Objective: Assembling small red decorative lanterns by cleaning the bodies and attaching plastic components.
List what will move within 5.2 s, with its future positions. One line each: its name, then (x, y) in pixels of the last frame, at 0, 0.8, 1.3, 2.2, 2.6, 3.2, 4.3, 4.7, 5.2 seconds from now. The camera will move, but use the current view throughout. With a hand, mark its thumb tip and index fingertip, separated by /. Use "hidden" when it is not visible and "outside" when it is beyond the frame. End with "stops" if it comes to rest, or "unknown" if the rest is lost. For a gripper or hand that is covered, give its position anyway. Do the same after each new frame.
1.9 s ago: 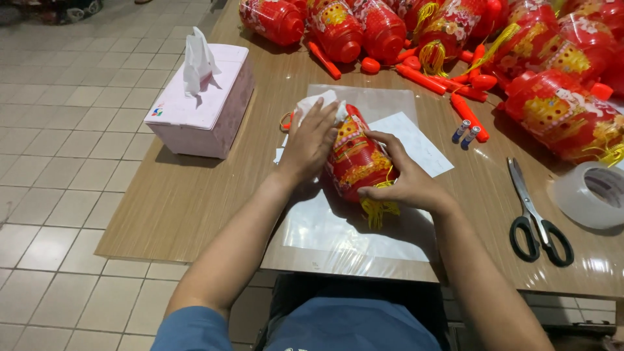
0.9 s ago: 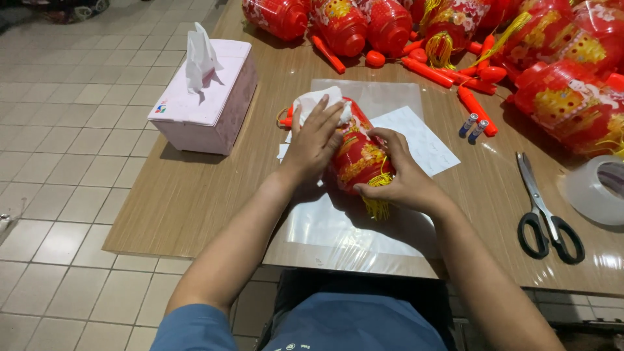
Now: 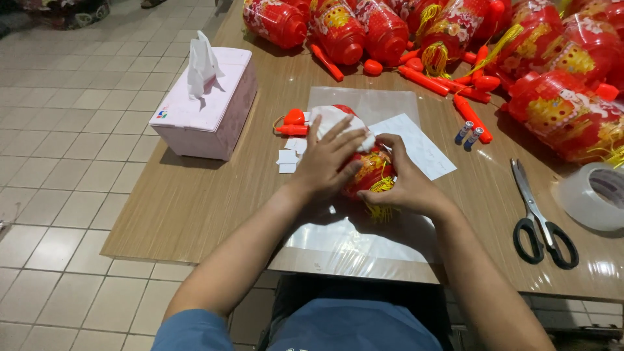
red decorated lantern with yellow tassel: (359, 156) (355, 154) (359, 149) (359, 147) (357, 147) (342, 153) (344, 155) (350, 143) (347, 150)
crumpled white tissue: (337, 125) (328, 114) (336, 118) (341, 119) (342, 117) (311, 104) (316, 106) (349, 125) (319, 109)
left hand: (364, 165)/(369, 138) (344, 143)/(354, 124) (353, 151)/(362, 125) (363, 159)/(371, 128) (364, 158)/(371, 128) (333, 124)/(339, 104) (347, 130)/(348, 115) (377, 168)/(383, 141) (331, 128)/(341, 111)
right hand: (358, 203)/(375, 145) (352, 204)/(373, 142) (356, 201)/(378, 139) (349, 192)/(379, 135) (347, 194)/(372, 139) (337, 206)/(358, 143) (341, 203)/(364, 141) (349, 193)/(379, 134) (344, 205)/(370, 139)

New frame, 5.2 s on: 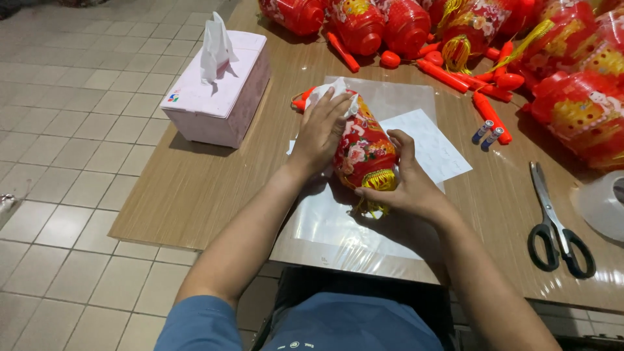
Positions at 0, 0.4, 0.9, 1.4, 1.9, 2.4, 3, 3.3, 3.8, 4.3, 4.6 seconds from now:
red decorated lantern with yellow tassel: (359, 142) (369, 136) (349, 148) (358, 147) (345, 148) (365, 127) (394, 115) (414, 102) (386, 106) (415, 81) (430, 74)
crumpled white tissue: (331, 98) (354, 109) (312, 96) (335, 104) (335, 107) (382, 132) (286, 93) (273, 110) (267, 126) stops
red plastic lantern handle: (298, 104) (298, 104) (298, 104) (298, 104) (298, 104) (298, 104) (298, 104) (337, 116) (336, 137) (329, 150) (341, 165)
left hand: (343, 119)/(354, 101) (377, 153)/(382, 120) (329, 114)/(340, 97) (362, 132)/(366, 116) (371, 137)/(370, 131) (392, 168)/(403, 150) (288, 91)/(281, 93) (295, 116)/(288, 96) (337, 117)/(315, 108) (343, 120)/(324, 115) (362, 146)/(362, 146)
right hand: (353, 199)/(383, 132) (365, 192)/(396, 134) (366, 210)/(373, 138) (367, 206)/(378, 134) (362, 206)/(363, 143) (374, 185)/(403, 128) (400, 156)/(443, 114) (418, 133)/(461, 107) (444, 148)/(435, 111) (482, 137)/(448, 96) (472, 122)/(448, 97)

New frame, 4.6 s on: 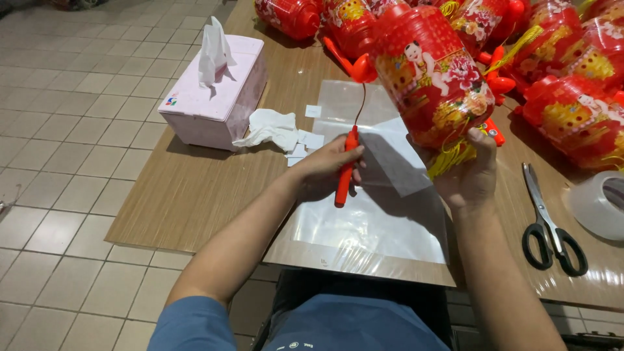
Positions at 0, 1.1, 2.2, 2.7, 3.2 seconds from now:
red decorated lantern with yellow tassel: (431, 78) (376, 107) (408, 89) (428, 81) (469, 117)
red plastic lantern handle: (346, 168) (367, 177) hidden hidden hidden
left hand: (363, 149)/(363, 149) (349, 118)/(379, 128) (362, 221)/(384, 196) (376, 218)/(372, 221) (380, 181)/(393, 180)
right hand: (473, 125)/(448, 100) (396, 175)/(381, 150) (463, 162)/(421, 127) (476, 148)/(434, 113) (494, 190)/(476, 162)

